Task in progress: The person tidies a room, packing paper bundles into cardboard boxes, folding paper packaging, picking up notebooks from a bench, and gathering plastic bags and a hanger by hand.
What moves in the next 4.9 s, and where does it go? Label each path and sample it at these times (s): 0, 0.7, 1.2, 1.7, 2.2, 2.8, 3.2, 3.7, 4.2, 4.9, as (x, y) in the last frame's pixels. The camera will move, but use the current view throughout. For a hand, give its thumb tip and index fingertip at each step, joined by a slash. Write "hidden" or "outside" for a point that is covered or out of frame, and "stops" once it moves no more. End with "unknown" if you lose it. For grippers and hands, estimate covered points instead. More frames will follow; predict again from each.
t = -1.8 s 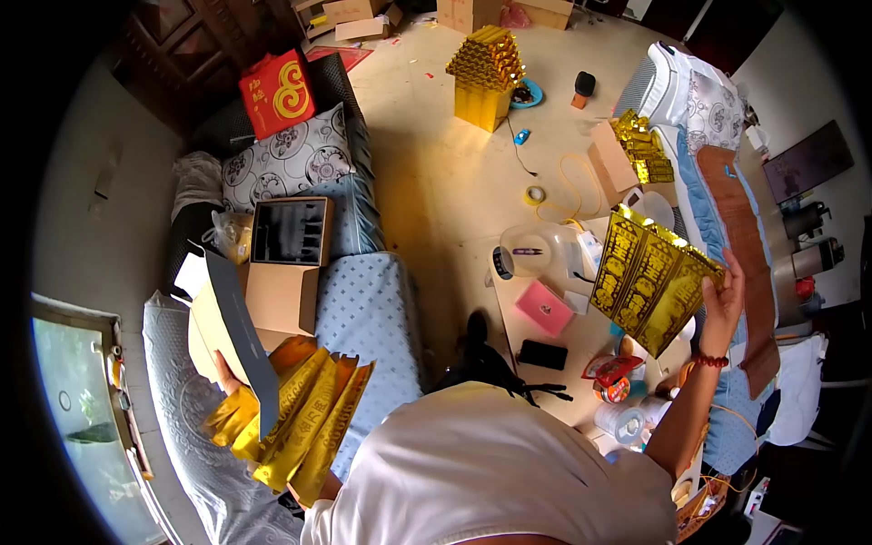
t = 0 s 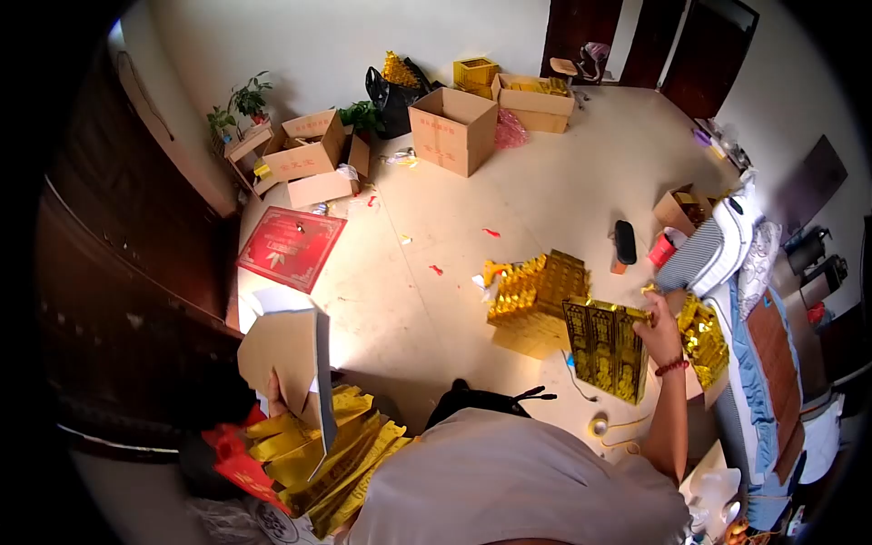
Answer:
flat printed gold foil paper panel: (606, 347) (550, 188) (587, 198) (586, 119) (590, 107) (555, 74) (540, 73) (551, 79) stops
pleated gold paper sheet with brown backing: hidden hidden (419, 85) (448, 63) (488, 52) (505, 49) (517, 49) (551, 41) (568, 42) (594, 69)
stack of flattened cardboard boxes: hidden hidden (423, 60) (445, 46) (483, 36) (482, 38) (487, 41) (524, 35) (536, 40) (562, 60)
right hand: (641, 325)/(649, 295) (568, 169)/(577, 152) (604, 164)/(615, 155) (597, 105)/(603, 98) (601, 90)/(606, 90) (563, 65)/(564, 65) (543, 65)/(544, 65) (535, 67)/(537, 69) (537, 76)/(537, 78) (549, 48)/(552, 56)

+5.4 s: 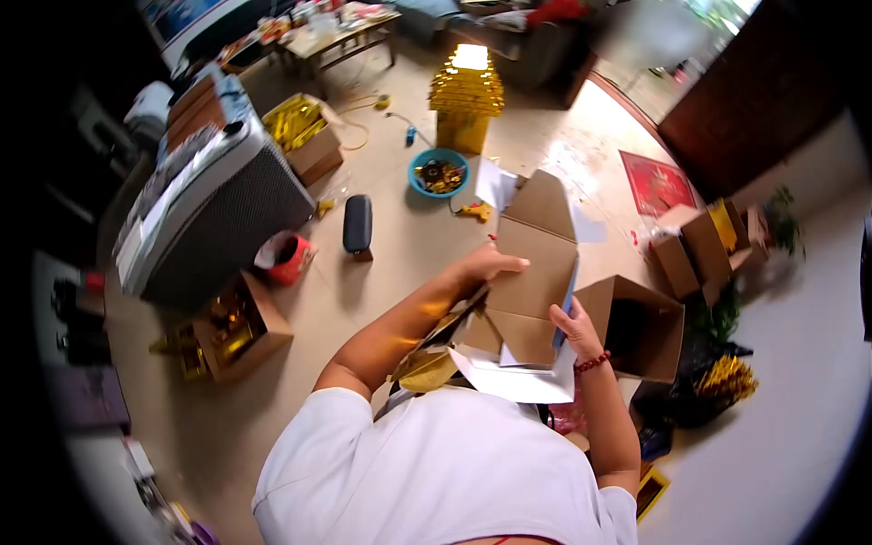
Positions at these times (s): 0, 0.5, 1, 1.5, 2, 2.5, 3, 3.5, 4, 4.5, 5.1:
pleated gold paper sheet with brown backing: (433, 357) (465, 384) (463, 399) (441, 348) (500, 311) (531, 320) (619, 443) (535, 514) (524, 528) hidden hidden
stack of flattened cardboard boxes: (531, 283) (569, 293) (564, 301) (478, 216) (445, 202) (497, 223) (482, 251) (508, 268) (504, 290) (484, 304) (402, 308)
left hand: (528, 264)/(532, 259) (556, 305)/(560, 281) (557, 319)/(562, 297) (451, 223)/(454, 234) (434, 211)/(438, 207) (473, 235)/(493, 241) (458, 248)/(458, 252) (488, 266)/(488, 271) (484, 293)/(485, 298) (468, 310)/(464, 310) (391, 326)/(385, 312)
right hand: (552, 307)/(552, 293) (599, 329)/(593, 302) (590, 315)/(582, 303) (606, 316)/(594, 309) (511, 410)/(535, 331) (574, 365)/(581, 356) (634, 478)/(633, 480) (543, 523)/(543, 529) outside (564, 506)/(563, 504) (636, 413)/(636, 410)

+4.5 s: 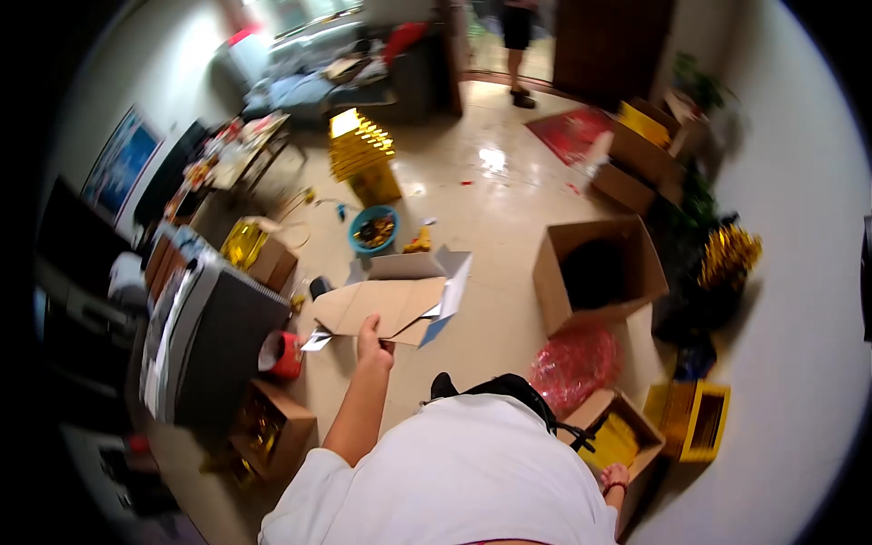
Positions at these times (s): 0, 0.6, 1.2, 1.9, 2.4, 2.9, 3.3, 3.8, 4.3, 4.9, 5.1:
stack of flattened cardboard boxes: (388, 302) (321, 329) (344, 249) (390, 239) (402, 252) (417, 243) (499, 249) (572, 272) (613, 212) (606, 151) (608, 130)
left hand: (376, 312)/(376, 314) (315, 344)/(314, 338) (336, 269)/(344, 260) (371, 235)/(381, 223) (383, 242)/(398, 235) (336, 259)/(354, 255) (311, 314)/(319, 310) (327, 280)/(334, 276) (373, 216)/(379, 215) (414, 167)/(418, 167) (432, 142)/(436, 143)
right hand: (614, 464)/(613, 462) (625, 336)/(625, 333) (397, 285)/(394, 256) (453, 240)/(424, 254) (421, 275)/(432, 270) (428, 265)/(436, 259) (506, 265)/(512, 263) (571, 289)/(576, 289) (614, 224)/(617, 226) (609, 159)/(612, 162) (610, 135)/(618, 143)

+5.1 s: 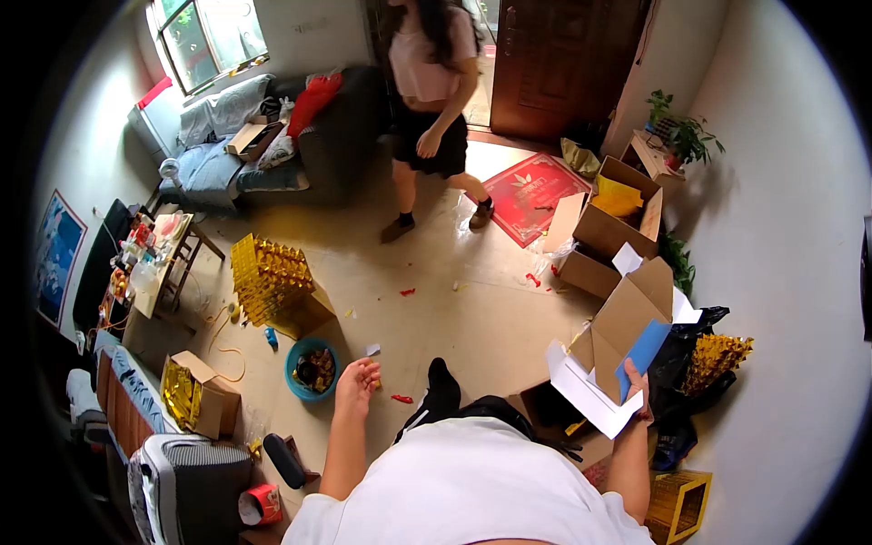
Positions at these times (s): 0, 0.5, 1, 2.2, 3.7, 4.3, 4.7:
stack of flattened cardboard boxes: (624, 334) (590, 233) (556, 131) (430, 69) (414, 48) stops
red plastic bag: (315, 99) (315, 99) (315, 99) (315, 99) (289, 85) (304, 71) (305, 112)
left hand: (360, 367)/(366, 359) (391, 254)/(396, 254) (450, 167)/(455, 169) (344, 98)/(345, 98) (286, 72)/(285, 71) (301, 57)/(302, 54) (329, 89)/(319, 92)
right hand: (631, 361)/(633, 350) (596, 249)/(598, 248) (563, 141)/(565, 141) (436, 68)/(439, 72) (418, 47)/(422, 50) stops

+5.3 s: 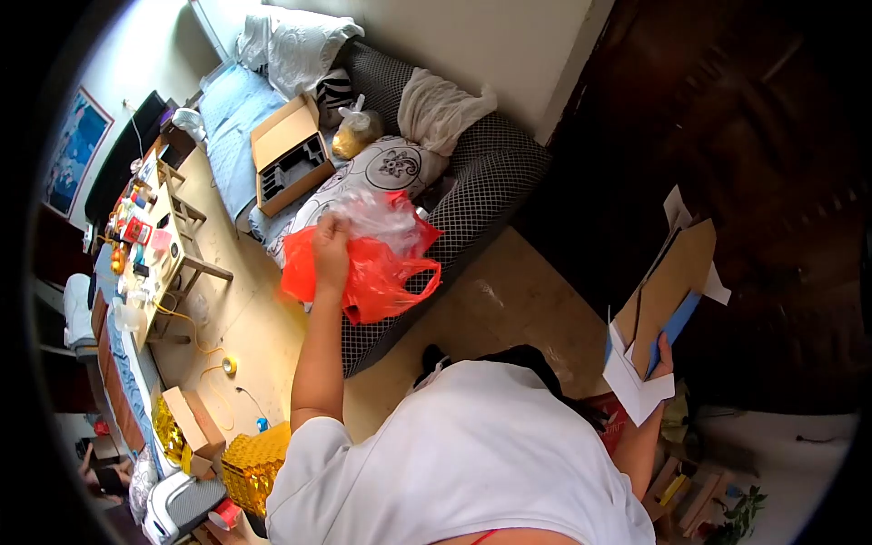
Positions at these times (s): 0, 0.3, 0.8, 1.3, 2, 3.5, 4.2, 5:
stack of flattened cardboard boxes: (664, 300) (623, 254) (518, 212) (547, 200) (666, 208) hidden (648, 234) (652, 273)
red plastic bag: (365, 277) (369, 285) (369, 324) (365, 334) (360, 315) (491, 331) (400, 308) (437, 341)
clear plastic bag: (377, 218) (403, 198) (408, 231) (423, 247) (458, 245) (596, 290) (328, 273) (348, 293)
left hand: (350, 225)/(353, 220) (317, 218)/(325, 201) (346, 244)/(358, 232) (354, 258)/(363, 251) (323, 250)/(327, 250) (556, 323)/(564, 314) (364, 267)/(383, 256) (397, 289)/(384, 267)
right hand: (662, 335)/(655, 323) (638, 295)/(623, 277) (545, 248)/(524, 227) (569, 240)/(557, 217) (675, 244)/(655, 225) unknown

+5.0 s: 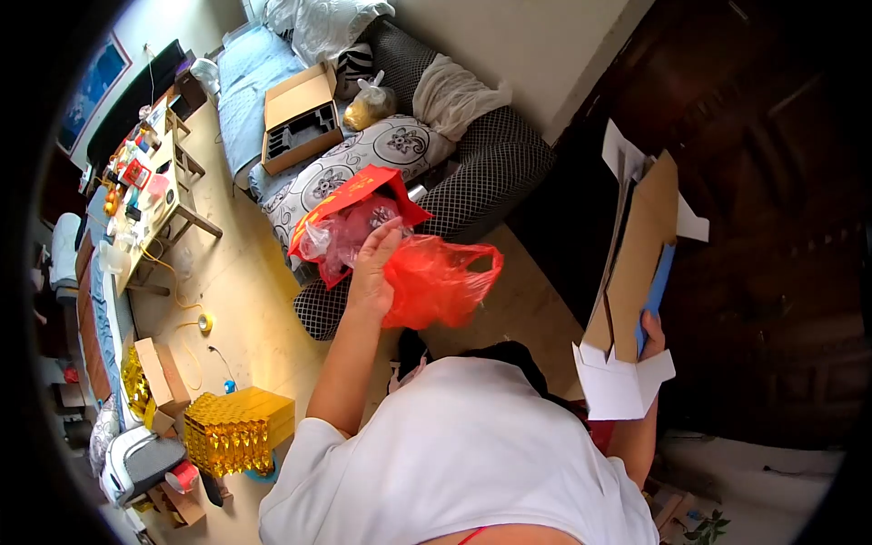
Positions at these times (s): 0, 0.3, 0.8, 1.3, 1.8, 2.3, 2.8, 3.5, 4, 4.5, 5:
stack of flattened cardboard boxes: (638, 259) (596, 260) (612, 270) (634, 262) (631, 254) (582, 198) (460, 235) (647, 214) (652, 250) (573, 228) (637, 237)
red plastic bag: (433, 281) (522, 274) (539, 338) (529, 329) (545, 319) (489, 296) (408, 262) (352, 203) (368, 217) stops
clear plastic bag: (349, 236) (365, 246) (365, 246) (365, 246) (353, 232) (344, 329) (344, 323) (383, 283) (375, 284) (507, 264) (576, 281)
left hand: (397, 238)/(387, 219) (500, 264)/(488, 196) (528, 319)/(529, 264) (491, 288)/(496, 277) (356, 243)/(359, 226) (407, 331)/(444, 357) (435, 253)/(467, 254) (358, 217)/(362, 216) (359, 229)/(364, 229) (546, 274)/(546, 227) (526, 283)/(544, 246)
right hand: (646, 313)/(635, 290) (608, 304)/(582, 281) (627, 321)/(596, 288) (641, 325)/(617, 288) (644, 313)/(619, 279) (599, 253)/(572, 226) (504, 281)/(466, 251) (646, 269)/(625, 241) (648, 304)/(632, 284) (589, 282)/(559, 260) (643, 288)/(621, 261)

